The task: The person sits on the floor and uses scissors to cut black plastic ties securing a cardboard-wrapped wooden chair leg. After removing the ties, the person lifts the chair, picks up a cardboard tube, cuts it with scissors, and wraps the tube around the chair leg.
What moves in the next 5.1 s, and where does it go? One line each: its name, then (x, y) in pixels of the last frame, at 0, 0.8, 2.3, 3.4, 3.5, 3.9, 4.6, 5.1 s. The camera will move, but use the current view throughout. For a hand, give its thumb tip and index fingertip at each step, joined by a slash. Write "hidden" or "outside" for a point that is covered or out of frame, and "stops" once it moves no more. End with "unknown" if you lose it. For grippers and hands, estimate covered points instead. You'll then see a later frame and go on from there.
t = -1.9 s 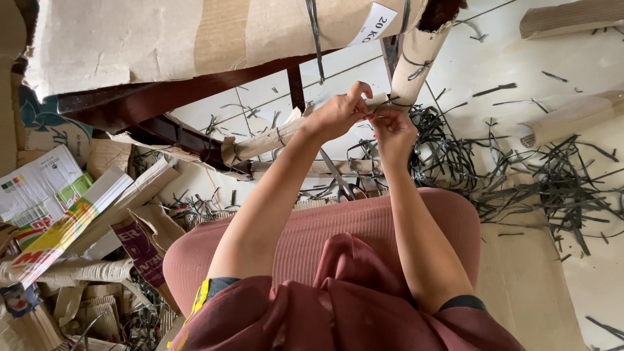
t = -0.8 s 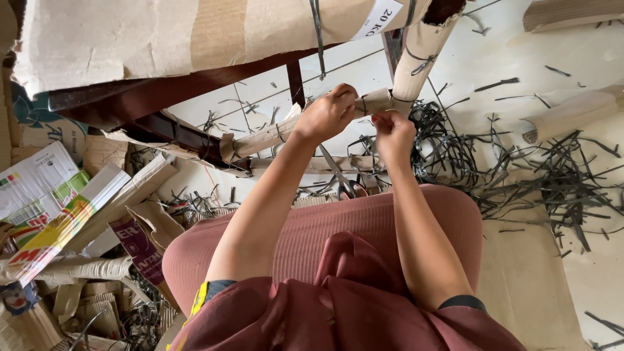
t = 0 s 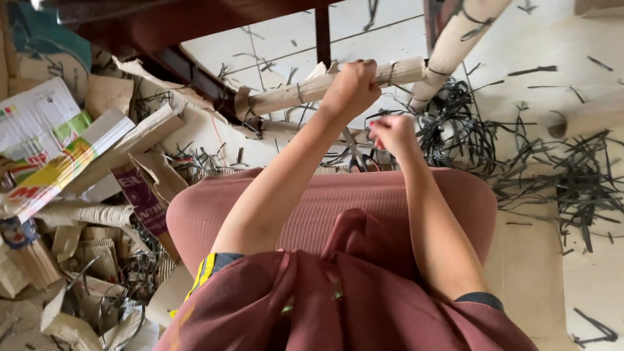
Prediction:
black-handled scissors: (355, 153) (412, 146) (397, 120) (406, 129) (405, 125) (411, 124) (363, 157) (344, 154)
left hand: (363, 86)/(366, 88) (374, 83)/(373, 72) (367, 84)/(357, 71) (382, 72)/(380, 68) (382, 72)/(380, 69) (385, 73)/(375, 45) (337, 190)/(332, 190) (337, 154)/(325, 150)
right hand: (369, 125)/(370, 128) (413, 166)/(423, 169) (411, 125)/(395, 155) (425, 135)/(410, 170) (422, 128)/(405, 164) (422, 134)/(410, 166) (363, 174)/(379, 175) (341, 175)/(356, 173)

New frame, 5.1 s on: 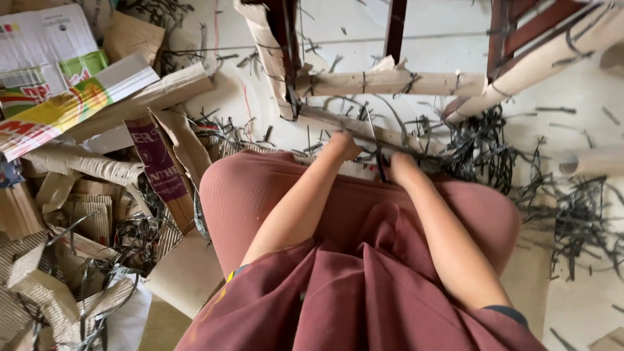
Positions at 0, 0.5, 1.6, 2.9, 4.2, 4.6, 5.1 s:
black-handled scissors: (377, 148) (364, 146) stops
dark wooden chair partly wrapped in cardboard: (390, 29) (390, 29) (390, 29) outside outside outside outside
long black plastic tie strip: (353, 142) (380, 142) (445, 122) (527, 124) (424, 90) outside outside
left hand: (364, 148)/(349, 141) (376, 152)/(375, 153) (277, 75)/(248, 65) (254, 29)/(241, 23) (344, 73)/(319, 41) (350, 71)/(321, 52) (308, 70)/(297, 62)
right hand: (375, 168)/(387, 169) (388, 140)/(384, 138) (455, 112)/(461, 116) (468, 92)/(485, 81) (487, 22)/(450, 28) outside outside

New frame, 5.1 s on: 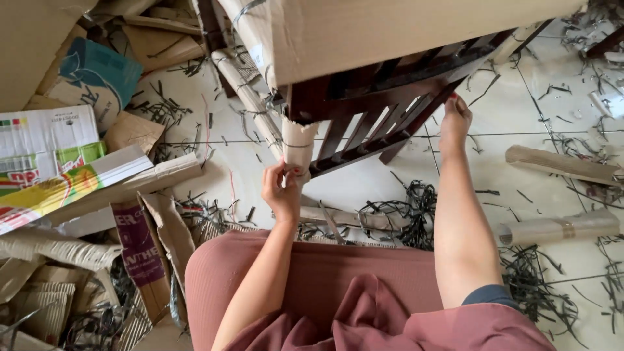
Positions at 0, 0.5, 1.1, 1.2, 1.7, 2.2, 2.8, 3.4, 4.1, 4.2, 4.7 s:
dark wooden chair partly wrapped in cardboard: (351, 83) (356, 94) (323, 78) (322, 76) (324, 64) stops
taped corrugated cardboard tube: (564, 228) (564, 228) (564, 228) (564, 228) (564, 228) (564, 228) (593, 226) (474, 202) (371, 152) (382, 162) (379, 129)
long black plastic tie strip: (480, 94) (452, 163) (410, 140) (405, 135) (419, 179) hidden hidden outside (359, 200) (362, 195) (372, 169)
left hand: (291, 168)/(284, 163) (253, 148)/(240, 135) (223, 105)/(213, 95) (217, 100)/(208, 89) (312, 211)/(298, 171) (370, 257)/(381, 236) (373, 252)/(381, 245) (417, 250)/(412, 199) (345, 195)/(354, 163) (353, 195)/(361, 171) (360, 171)/(349, 138)
right hand: (453, 99)/(447, 94) (439, 161)/(439, 158) (388, 139)/(401, 155) (385, 135)/(397, 152) (410, 169)/(404, 168) (516, 244)/(548, 237) (562, 239)/(576, 225) (569, 210)/(536, 208) (345, 197)/(365, 181) (345, 191)/(360, 178) (369, 160)/(377, 146)

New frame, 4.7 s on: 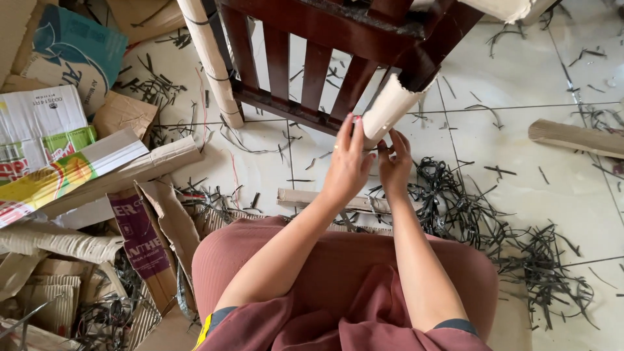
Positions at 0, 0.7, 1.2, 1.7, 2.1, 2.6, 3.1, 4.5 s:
black-handled scissors: (346, 219) (346, 219) (346, 219) (346, 219) (346, 219) (353, 208) (406, 193) (312, 206)
taped corrugated cardboard tube: (392, 105) (385, 102) (384, 104) (288, 135) (252, 147) (254, 143) (244, 146) (316, 157)
long black plastic tie strip: (383, 151) (384, 153) (383, 152) (384, 195) hidden hidden hidden hidden
left hand: (371, 156)/(360, 120) (358, 138)/(356, 126) (368, 154)/(357, 118) (335, 168)/(330, 162) (310, 161)/(306, 155) (309, 159)/(301, 141) (231, 154)/(232, 132) (270, 153)/(296, 152)
right hand: (381, 141)/(389, 126) (366, 143)/(381, 127) (367, 148)/(385, 135) (380, 189)/(378, 182) (364, 207)/(365, 196) (354, 218)/(356, 220) (398, 191)/(396, 180) (328, 230)/(332, 225)

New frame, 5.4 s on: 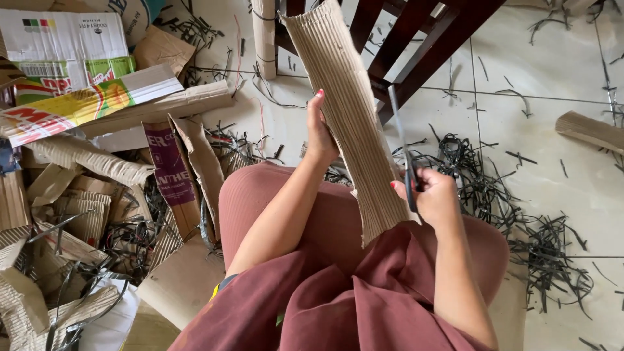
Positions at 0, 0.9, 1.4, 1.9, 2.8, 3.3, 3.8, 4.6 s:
black-handled scissors: (407, 156) (427, 131) (415, 144) (399, 184) (390, 185) (383, 185) (380, 187) (372, 179)
taped corrugated cardboard tube: (351, 117) (384, 107) (343, 104) (283, 78) (299, 74) (300, 76) (306, 77) (315, 79)
left hand: (321, 88)/(347, 92) (375, 126)/(373, 103) (352, 118)/(330, 105) (284, 74)/(273, 66) (288, 80)/(276, 67) (292, 80)/(281, 65) (299, 83)/(287, 66) (307, 86)/(298, 69)
right hand: (386, 185)/(399, 176) (393, 161)/(395, 169) (383, 167)/(396, 179) (407, 208)/(396, 201) (400, 208)/(380, 206) (394, 216)/(388, 216) (406, 226)/(377, 218) (381, 208)/(375, 214)

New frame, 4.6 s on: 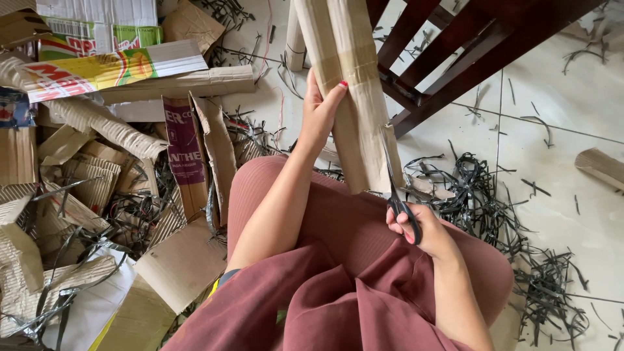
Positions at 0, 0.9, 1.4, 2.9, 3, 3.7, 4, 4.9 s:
black-handled scissors: (393, 188) (394, 169) (404, 187) (409, 170) (407, 171) (429, 154) (427, 152) (453, 127)
taped corrugated cardboard tube: (351, 78) (354, 80) (363, 87) (409, 94) (409, 94) (431, 89) (430, 86) (453, 79)
left hand: (343, 84)/(335, 65) (350, 94)/(340, 68) (359, 104)/(346, 72) (391, 118)/(384, 87) (391, 120)/(386, 87) (400, 131)/(400, 99) (399, 130)/(397, 96) (409, 134)/(415, 105)
right hand: (396, 219)/(388, 224) (404, 204)/(388, 207) (450, 206)/(384, 226) (404, 198)/(386, 206) (395, 196)/(385, 205) (421, 179)/(396, 191) (408, 173)/(399, 195) (438, 143)/(417, 156)

